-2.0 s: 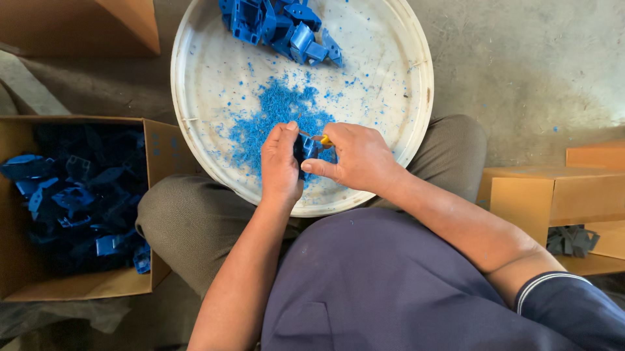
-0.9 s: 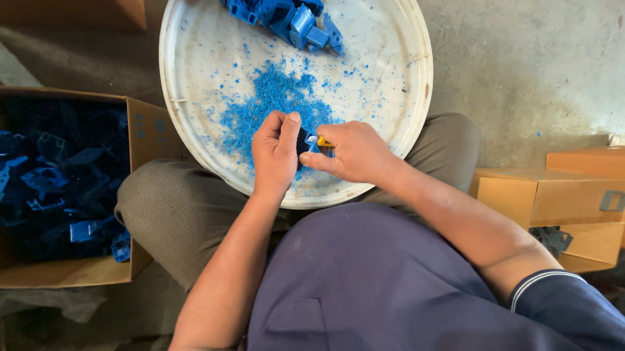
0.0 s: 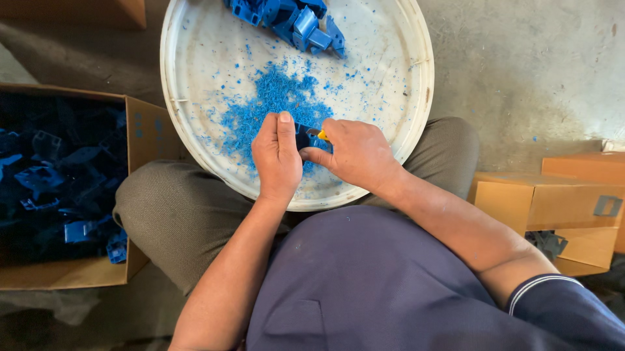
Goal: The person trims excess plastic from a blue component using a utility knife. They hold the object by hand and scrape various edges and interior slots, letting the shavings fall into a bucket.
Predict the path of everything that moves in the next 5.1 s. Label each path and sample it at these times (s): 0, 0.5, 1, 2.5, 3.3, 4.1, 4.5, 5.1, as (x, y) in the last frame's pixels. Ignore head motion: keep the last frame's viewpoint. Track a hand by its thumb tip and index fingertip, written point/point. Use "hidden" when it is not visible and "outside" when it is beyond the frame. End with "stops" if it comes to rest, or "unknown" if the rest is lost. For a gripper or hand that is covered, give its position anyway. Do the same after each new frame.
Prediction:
blue plastic component: (304, 137) (301, 138) (299, 127) (305, 150) (298, 144) (298, 144) (299, 144) (291, 137)
yellow utility knife: (323, 136) (328, 141) (324, 135) (323, 137) (317, 151) (318, 140) (318, 145) (317, 153)
left hand: (283, 115)/(292, 133) (282, 114)/(286, 128) (289, 131)/(284, 125) (291, 115)/(295, 134) (289, 112)/(290, 135) (286, 110)/(290, 133) (286, 111)/(290, 133) (267, 109)/(274, 131)
right hand: (304, 157)/(331, 141) (307, 160)/(324, 144) (301, 155)/(331, 147) (300, 181)/(330, 144) (295, 179)/(323, 154) (296, 178)/(324, 142) (295, 181)/(324, 150) (296, 168)/(328, 163)

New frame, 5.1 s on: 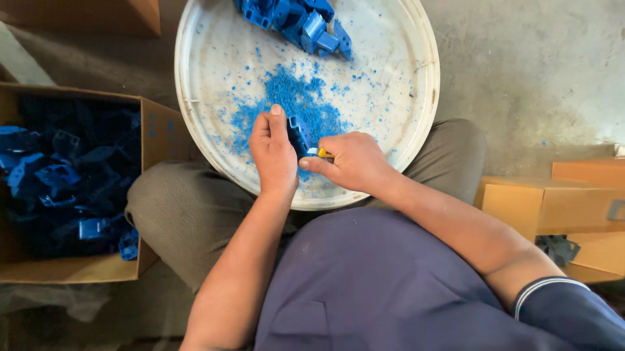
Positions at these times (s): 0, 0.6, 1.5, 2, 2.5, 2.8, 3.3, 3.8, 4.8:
yellow utility knife: (323, 153) (327, 137) (310, 118) (315, 148) (327, 137) (322, 138) (323, 139) (323, 140) (341, 143)
left hand: (275, 109)/(281, 130) (262, 112)/(277, 120) (285, 111)/(290, 121) (286, 110)/(289, 123) (277, 103)/(284, 119) (280, 104)/(285, 119) (280, 103)/(285, 119) (284, 105)/(288, 122) (283, 103)/(281, 119)
right hand: (302, 167)/(333, 162) (305, 151)/(331, 147) (312, 115)/(323, 119) (315, 146)/(325, 147) (306, 163)/(319, 128) (303, 161)/(321, 138) (305, 161)/(325, 140) (307, 161)/(322, 138) (347, 103)/(327, 113)

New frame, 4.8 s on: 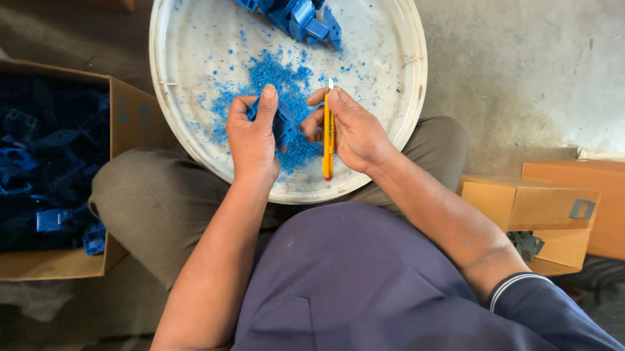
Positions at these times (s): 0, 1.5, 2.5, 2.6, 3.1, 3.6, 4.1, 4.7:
blue plastic component: (277, 121) (283, 122) (285, 123) (286, 124) (288, 125) (293, 135) (293, 134) (291, 127)
yellow utility knife: (328, 133) (310, 128) (311, 126) (310, 127) (320, 130) (311, 138) (313, 149) (313, 153)
left hand: (268, 87)/(264, 105) (274, 88)/(272, 106) (276, 89)/(271, 110) (278, 90)/(273, 111) (276, 93)/(273, 113) (291, 97)/(281, 116) (290, 98)/(283, 113) (279, 96)/(275, 110)
right hand: (335, 90)/(314, 100) (289, 150)/(313, 131) (291, 149)/(311, 127) (291, 149)/(310, 128) (299, 157)/(316, 132) (293, 163)/(323, 141) (293, 167)/(328, 149) (293, 168)/(324, 155)

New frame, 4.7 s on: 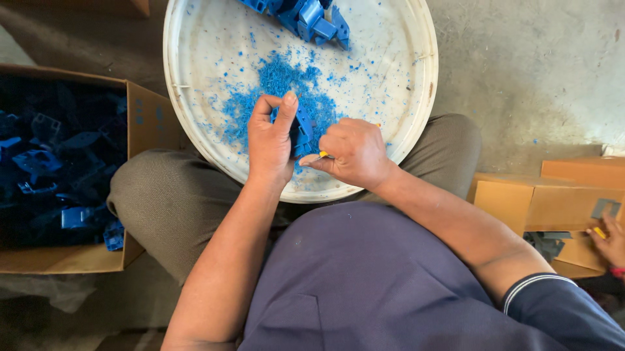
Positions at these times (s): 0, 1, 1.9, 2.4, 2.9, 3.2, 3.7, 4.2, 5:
blue plastic component: (301, 129) (303, 134) (305, 140) (307, 143) (307, 141) (306, 140) (305, 138) (305, 138) (311, 134)
yellow utility knife: (323, 154) (335, 126) (322, 129) (321, 137) (323, 132) (320, 139) (322, 142) (322, 147) (334, 121)
left hand: (290, 99)/(286, 112) (293, 105)/(300, 101) (293, 108)/(291, 102) (299, 112)/(293, 104) (296, 109)/(293, 102) (299, 110)/(295, 102) (297, 110)/(293, 104) (297, 111)/(292, 103) (295, 101)/(301, 121)
right hand: (303, 169)/(334, 155) (313, 139)/(323, 136) (299, 169)/(317, 129) (297, 168)/(324, 142) (299, 166)/(325, 138) (296, 165)/(325, 144) (297, 164)/(326, 147) (298, 162)/(328, 151) (308, 157)/(329, 124)

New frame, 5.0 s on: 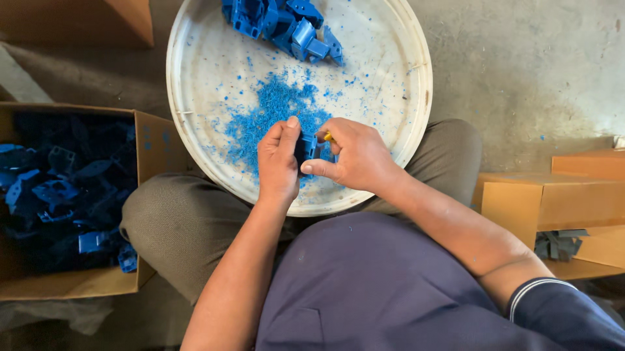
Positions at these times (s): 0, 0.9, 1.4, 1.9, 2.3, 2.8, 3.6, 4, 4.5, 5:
blue plastic component: (308, 150) (310, 152) (299, 140) (304, 135) (300, 135) (304, 155) (307, 155) (306, 154) (304, 151) (301, 146)
yellow utility knife: (328, 137) (323, 149) (327, 151) (324, 140) (322, 154) (322, 150) (323, 150) (322, 149) (320, 157) (320, 155)
left hand: (290, 121)/(298, 139) (301, 125)/(304, 143) (282, 117)/(289, 127) (294, 137)/(292, 139) (296, 126)/(293, 133) (296, 123)/(296, 139) (297, 120)/(296, 139) (296, 119)/(295, 138) (294, 118)/(293, 139) (286, 114)/(290, 133)
right hand: (305, 174)/(325, 141) (300, 181)/(331, 155) (305, 160)/(326, 160) (301, 158)/(329, 150) (302, 163)/(329, 160) (301, 189)/(323, 154) (305, 184)/(323, 148) (303, 183)/(322, 149) (301, 177)/(323, 160) (299, 182)/(322, 156)

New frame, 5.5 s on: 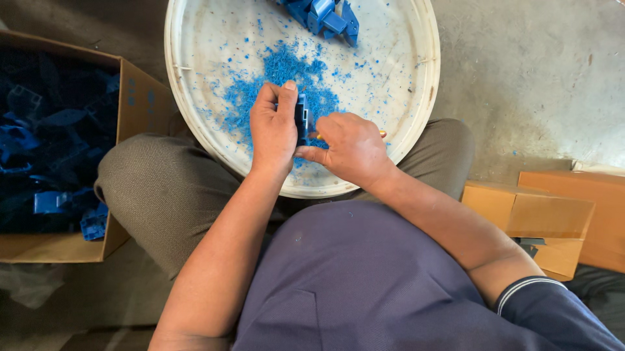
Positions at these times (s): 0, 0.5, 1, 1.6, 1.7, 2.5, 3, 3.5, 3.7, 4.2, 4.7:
yellow utility knife: (320, 137) (323, 136) (322, 137) (326, 126) (324, 126) (324, 133) (312, 108) (332, 133) (326, 131) (324, 131) (324, 147)
left hand: (289, 86)/(289, 108) (293, 86)/(292, 109) (290, 88)/(293, 110) (263, 86)/(276, 99) (264, 83)/(276, 99) (283, 87)/(282, 95) (291, 90)/(293, 105) (287, 91)/(287, 105) (288, 89)/(286, 104) (292, 90)/(289, 107) (296, 88)/(292, 104)
right hand: (298, 157)/(323, 141) (301, 158)/(323, 140) (299, 158)/(323, 140) (300, 144)/(324, 135) (300, 140)/(322, 136) (309, 137)/(324, 139) (315, 103)/(325, 105) (318, 146)/(325, 132) (301, 153)/(319, 127) (302, 153)/(321, 128) (300, 158)/(328, 154)

